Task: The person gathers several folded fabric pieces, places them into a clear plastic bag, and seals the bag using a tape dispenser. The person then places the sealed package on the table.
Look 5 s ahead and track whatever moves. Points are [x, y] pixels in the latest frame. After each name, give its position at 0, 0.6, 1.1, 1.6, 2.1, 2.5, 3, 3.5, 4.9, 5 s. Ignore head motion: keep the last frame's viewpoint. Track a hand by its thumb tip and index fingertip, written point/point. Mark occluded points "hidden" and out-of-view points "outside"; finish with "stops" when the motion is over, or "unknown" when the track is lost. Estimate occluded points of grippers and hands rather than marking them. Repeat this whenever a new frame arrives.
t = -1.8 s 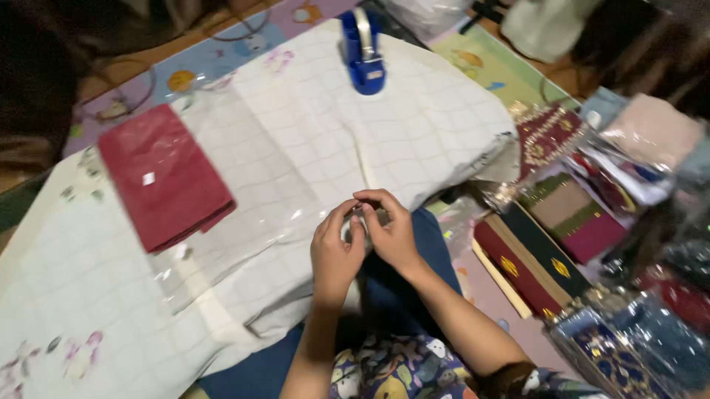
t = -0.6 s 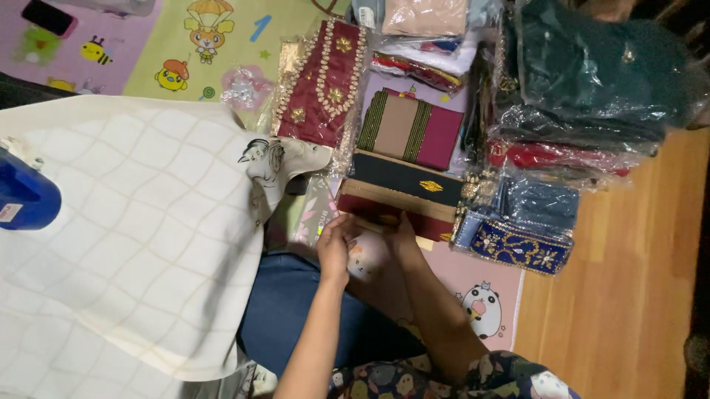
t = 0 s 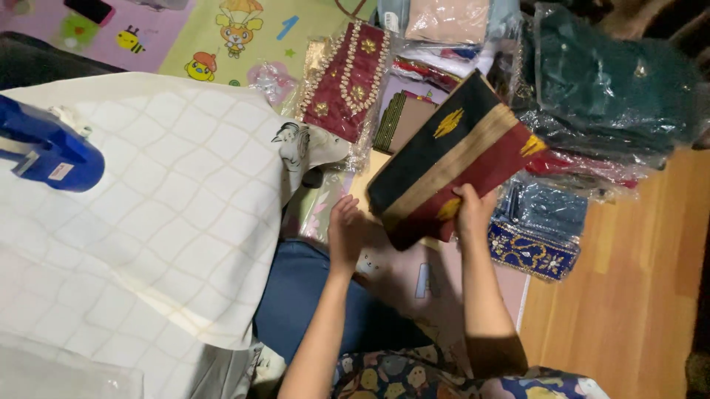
black, tan and maroon striped folded fabric: [453, 163] [320, 284] [257, 379] outside outside outside [240, 388] [175, 397] outside outside
clear plastic bag: [67, 375] [67, 375] [67, 375] [18, 363] [6, 371] outside outside outside [31, 376] [31, 379]
left hand: [361, 215]/[352, 194] [250, 323]/[265, 293] outside outside outside outside outside outside outside outside
right hand: [459, 189]/[472, 174] [366, 237]/[343, 211] [259, 305]/[240, 300] [251, 352]/[240, 353] outside [197, 382]/[186, 381] [205, 316]/[198, 314] [160, 320]/[164, 314] outside/[111, 375] [159, 378]/[150, 347]

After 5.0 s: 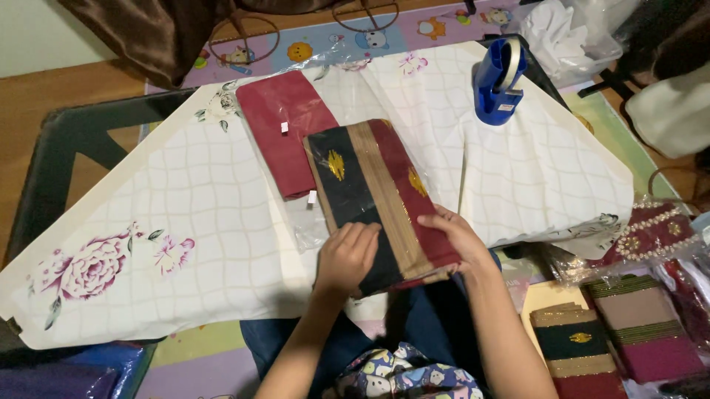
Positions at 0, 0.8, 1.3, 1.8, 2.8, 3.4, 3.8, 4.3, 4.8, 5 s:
black, tan and maroon striped folded fabric: [379, 205] [391, 191] [391, 194] [365, 161] [341, 133] [298, 135] [329, 142] [363, 157] stops
plain red folded fabric: [284, 127] [284, 127] [284, 127] [284, 127] [284, 127] [284, 127] [284, 127] [284, 127] [267, 144] [268, 144]
left hand: [375, 232]/[377, 226] [331, 238]/[327, 204] [331, 203]/[334, 170] [346, 214]/[339, 182] [362, 204]/[350, 204] [359, 207]/[350, 196] [360, 211]/[346, 208] [326, 190]/[328, 188] [312, 176]/[311, 186] [326, 180]/[319, 186]
right hand: [423, 221]/[422, 204] [429, 240]/[423, 235] [426, 244]/[418, 230] [399, 199]/[402, 188] [369, 172]/[368, 166] [324, 176]/[322, 168] [369, 187]/[371, 178] [395, 212]/[396, 205] [390, 214]/[387, 208] [388, 210]/[386, 202]

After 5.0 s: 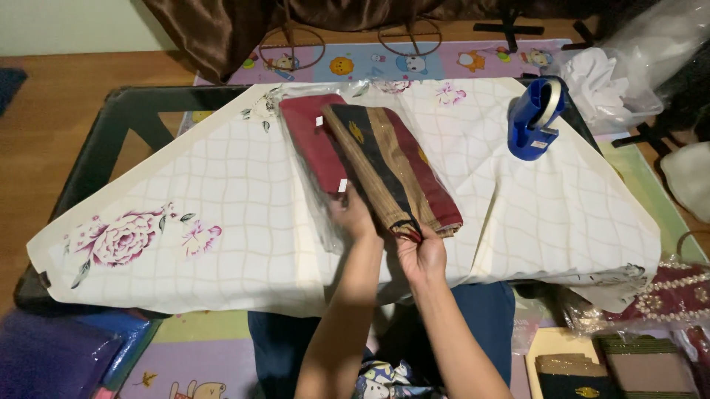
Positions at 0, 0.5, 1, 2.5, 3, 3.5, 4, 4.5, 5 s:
black, tan and maroon striped folded fabric: [390, 168] [381, 166] [378, 147] [378, 148] [379, 150] [375, 150] [355, 157] [335, 153] [336, 155]
plain red folded fabric: [314, 142] [334, 203] [355, 234] hidden [214, 196] [233, 206] stops
left hand: [355, 185]/[347, 190] [385, 250]/[376, 245] [377, 294]/[368, 283] unknown
right hand: [411, 222]/[410, 214] [406, 207]/[397, 201] [401, 192]/[388, 185] [408, 181]/[403, 179] [410, 187]/[411, 186] [405, 189]/[417, 183] [373, 197]/[374, 199] [363, 205]/[359, 216] [365, 236]/[378, 222]

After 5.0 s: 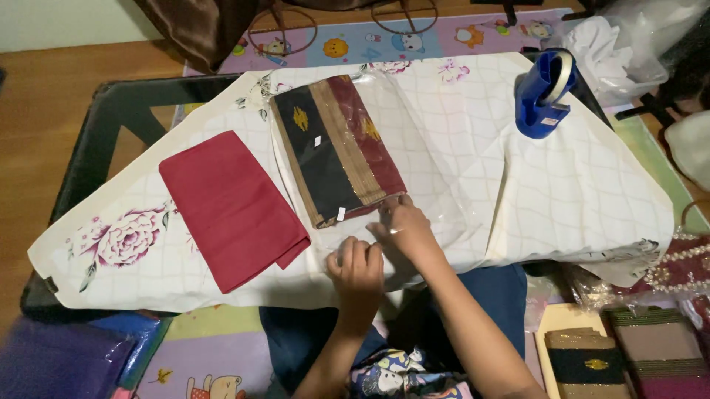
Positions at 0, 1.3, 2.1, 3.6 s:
left hand: [377, 246]/[377, 249] [384, 266]/[374, 246] [385, 255]/[368, 216] [404, 255]/[381, 211]
right hand: [371, 230]/[383, 215] [389, 231]/[390, 208] [455, 264]/[446, 258] [502, 277]/[499, 277]

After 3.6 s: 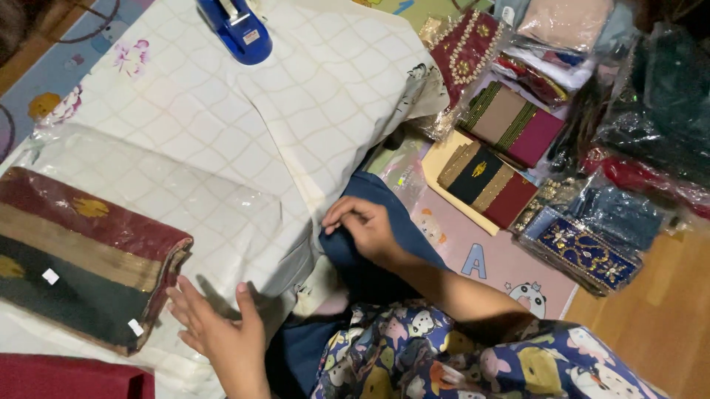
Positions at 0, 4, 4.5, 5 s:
clear plastic bag: [133, 255] hidden hidden [132, 228]
magenta, beige and green striped folded fabric: [509, 123] [515, 129] [518, 128] [557, 79]
right hand: [338, 219]/[333, 224] [508, 168]/[503, 171] [532, 150]/[529, 165] [586, 123]/[577, 108]

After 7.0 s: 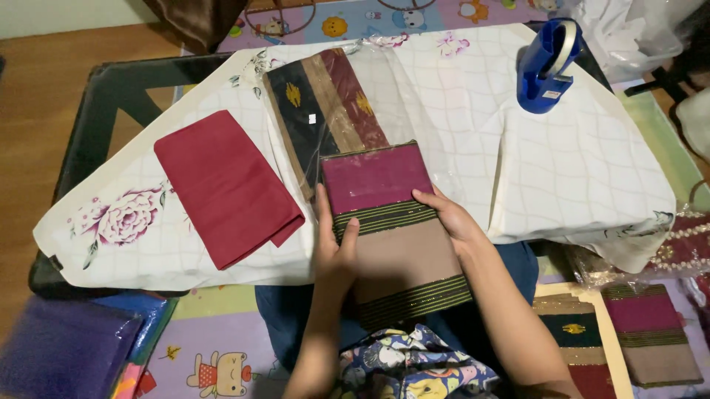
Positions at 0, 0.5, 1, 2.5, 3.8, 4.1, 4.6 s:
black, tan and maroon striped folded fabric: [324, 111] [324, 111] [324, 111] [324, 111] [330, 172] [331, 172] [337, 172]
clear plastic bag: [355, 133] [344, 130] [343, 137] [342, 141] [351, 145] [350, 144] [355, 138]
magenta, beige and green striped folded fabric: [394, 233] [374, 209] [357, 181] [333, 121] [322, 104] [316, 104] [319, 98]
left hand: [355, 222]/[319, 186] [338, 192]/[328, 151] [344, 183]/[346, 164] [347, 178]/[345, 162] [291, 109]/[261, 113] [302, 119]/[266, 111] [309, 127]/[294, 103]
right hand: [418, 196]/[416, 176] [404, 178]/[397, 176] [393, 162]/[380, 154] [350, 155]/[351, 174] [361, 125]/[370, 109] [359, 124]/[360, 110] [352, 134]/[350, 110]

